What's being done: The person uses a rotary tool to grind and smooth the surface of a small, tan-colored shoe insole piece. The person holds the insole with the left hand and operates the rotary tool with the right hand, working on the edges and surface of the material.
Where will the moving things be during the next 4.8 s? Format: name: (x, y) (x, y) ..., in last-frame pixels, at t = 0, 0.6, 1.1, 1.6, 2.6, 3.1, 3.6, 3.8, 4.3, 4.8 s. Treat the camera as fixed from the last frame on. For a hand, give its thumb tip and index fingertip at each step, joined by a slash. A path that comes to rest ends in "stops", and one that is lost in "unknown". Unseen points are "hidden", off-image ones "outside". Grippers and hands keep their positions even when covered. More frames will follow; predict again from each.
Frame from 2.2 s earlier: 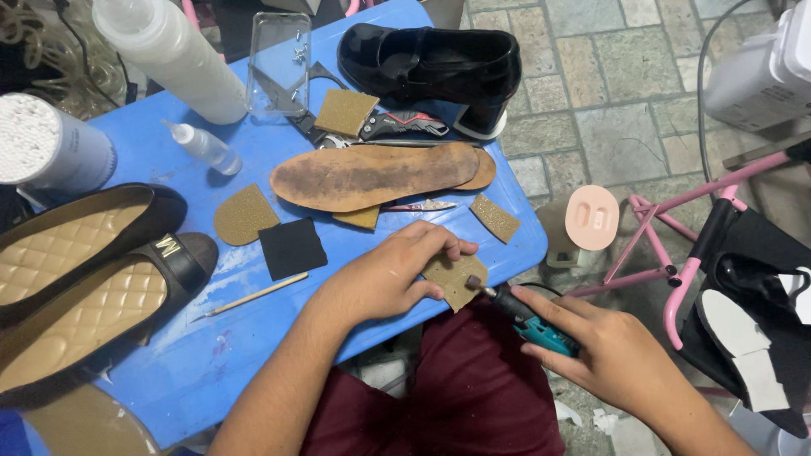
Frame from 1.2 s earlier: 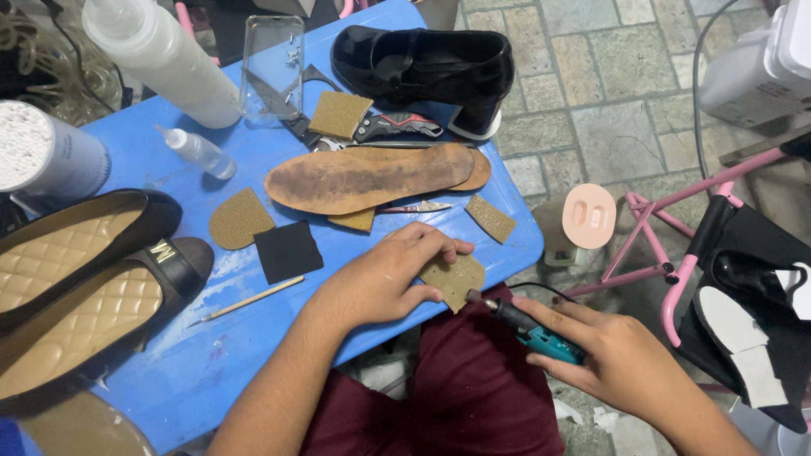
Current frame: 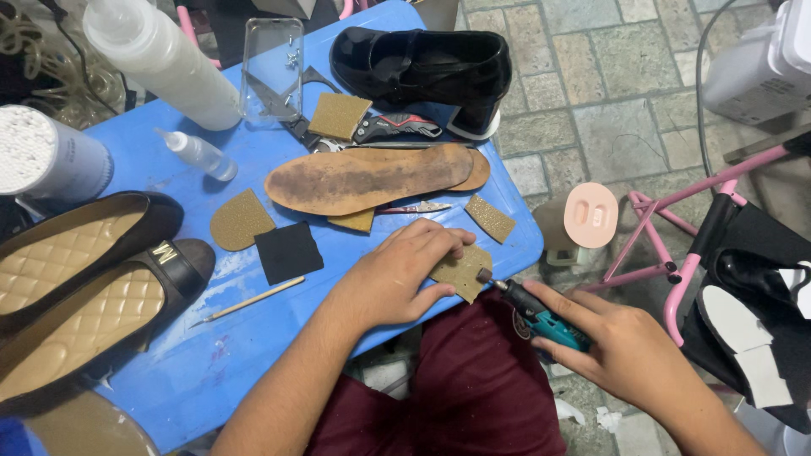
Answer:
teal and black rotary tool: (540, 317) (541, 314) (535, 327) (544, 312) (546, 316) (543, 317) (542, 316) (541, 311) (531, 320) (527, 331)
left hand: (452, 295)/(472, 243) (454, 296)/(472, 243) (455, 300)/(472, 243) (453, 299)/(470, 243) (451, 290)/(455, 251) (455, 288)/(454, 252) (447, 309)/(462, 241) stops
right hand: (537, 350)/(524, 277) (533, 347)/(526, 274) (529, 359)/(515, 285) (538, 344)/(531, 272) (540, 348)/(526, 275) (537, 350)/(525, 279) (538, 351)/(527, 277) (535, 344)/(528, 272) (523, 353)/(512, 281) (526, 362)/(505, 292)

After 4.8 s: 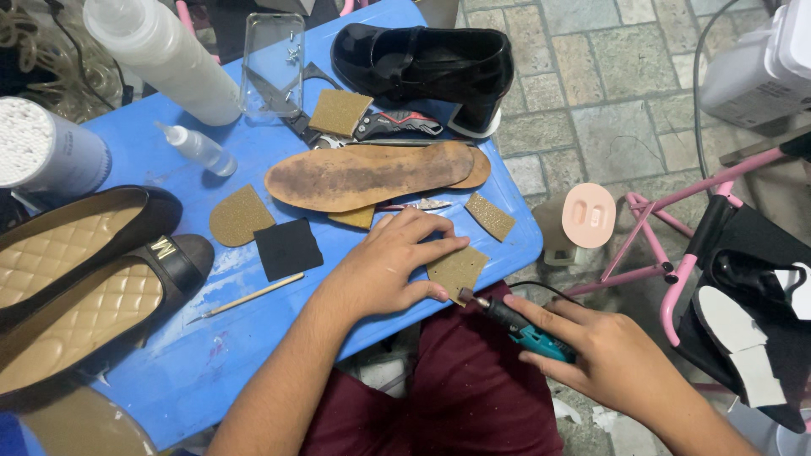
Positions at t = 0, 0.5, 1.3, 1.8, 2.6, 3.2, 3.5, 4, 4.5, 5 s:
teal and black rotary tool: (527, 329) (532, 318) (532, 315) (529, 322) (533, 310) (528, 321) (529, 322) (534, 311) (531, 316) (528, 321)
right hand: (526, 361)/(506, 291) (527, 352)/(511, 281) (528, 350)/(512, 279) (530, 352)/(514, 285) (530, 341)/(515, 269) (527, 352)/(510, 280) (528, 354)/(512, 285) (529, 343)/(518, 274) (528, 349)/(512, 278) (529, 353)/(511, 283)

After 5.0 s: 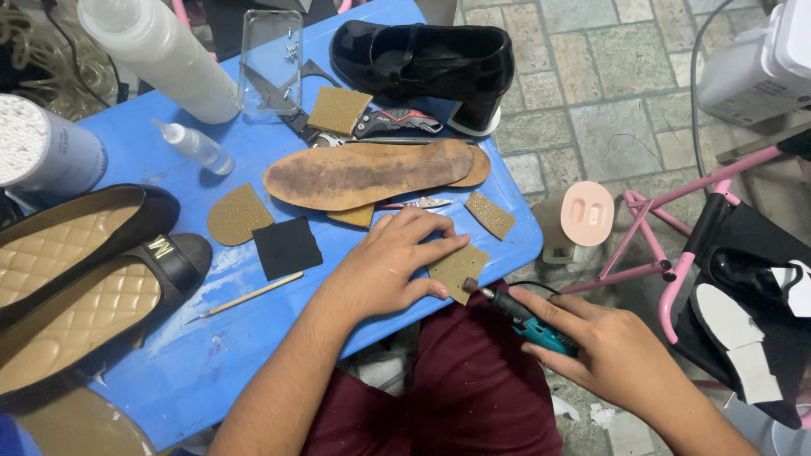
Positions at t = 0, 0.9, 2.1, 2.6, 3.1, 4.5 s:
teal and black rotary tool: (528, 322) (534, 315) (531, 323) (562, 330) (559, 318) (537, 313)
left hand: (449, 302)/(466, 240) (451, 288)/(466, 234) (453, 291)/(467, 235) (437, 314)/(430, 262) (391, 332)/(376, 274) (445, 313)/(467, 253)
right hand: (529, 353)/(512, 283) (530, 350)/(518, 278) (527, 353)/(515, 283) (555, 365)/(556, 293) (550, 346)/(560, 278) (529, 346)/(522, 271)

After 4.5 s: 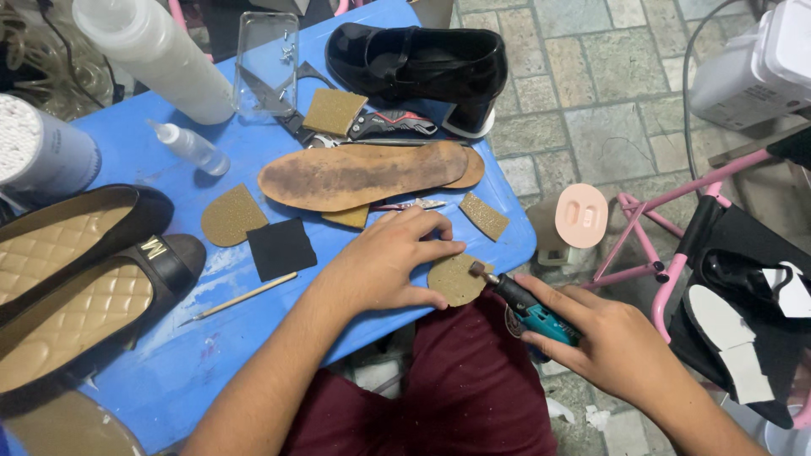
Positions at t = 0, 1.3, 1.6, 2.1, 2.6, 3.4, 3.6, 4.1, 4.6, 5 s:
left hand: (440, 311)/(463, 251) (445, 306)/(463, 245) (445, 306)/(463, 246) (447, 306)/(463, 246) (447, 304)/(464, 244) (458, 306)/(454, 244) (458, 305)/(452, 244) (456, 305)/(451, 243) (454, 302)/(460, 241) (448, 297)/(465, 238)

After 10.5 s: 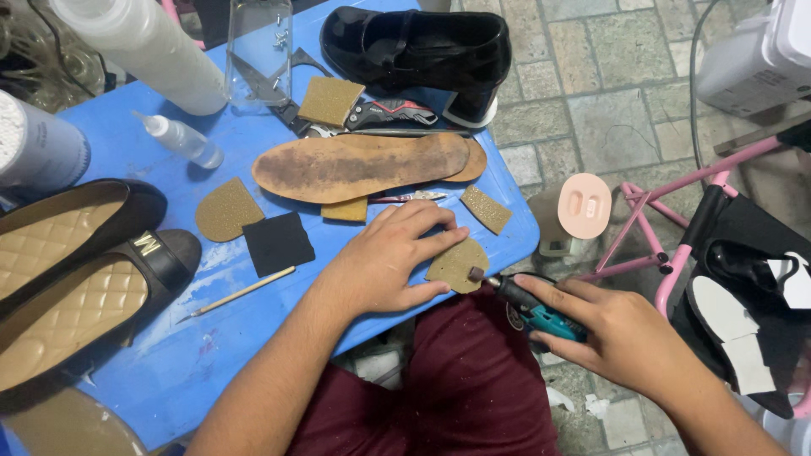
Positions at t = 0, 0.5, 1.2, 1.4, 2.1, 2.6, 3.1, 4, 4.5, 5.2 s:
teal and black rotary tool: (533, 309) (539, 302) (543, 292) (541, 293) (534, 305) (531, 308) (534, 305) (536, 301) (541, 297) (540, 295)
left hand: (446, 294)/(465, 234) (448, 293)/(467, 233) (445, 298)/(474, 211) (444, 299)/(475, 216) (455, 295)/(464, 238) (455, 294)/(463, 235) (455, 296)/(463, 235) (456, 296)/(456, 245) (445, 288)/(444, 250) (442, 298)/(463, 237)
right hand: (533, 344)/(512, 273) (534, 339)/(517, 268) (537, 327)/(520, 255) (536, 328)/(519, 257) (533, 337)/(515, 266) (528, 342)/(509, 270) (536, 339)/(513, 268) (535, 334)/(514, 262) (536, 331)/(519, 258) (534, 328)/(519, 256)

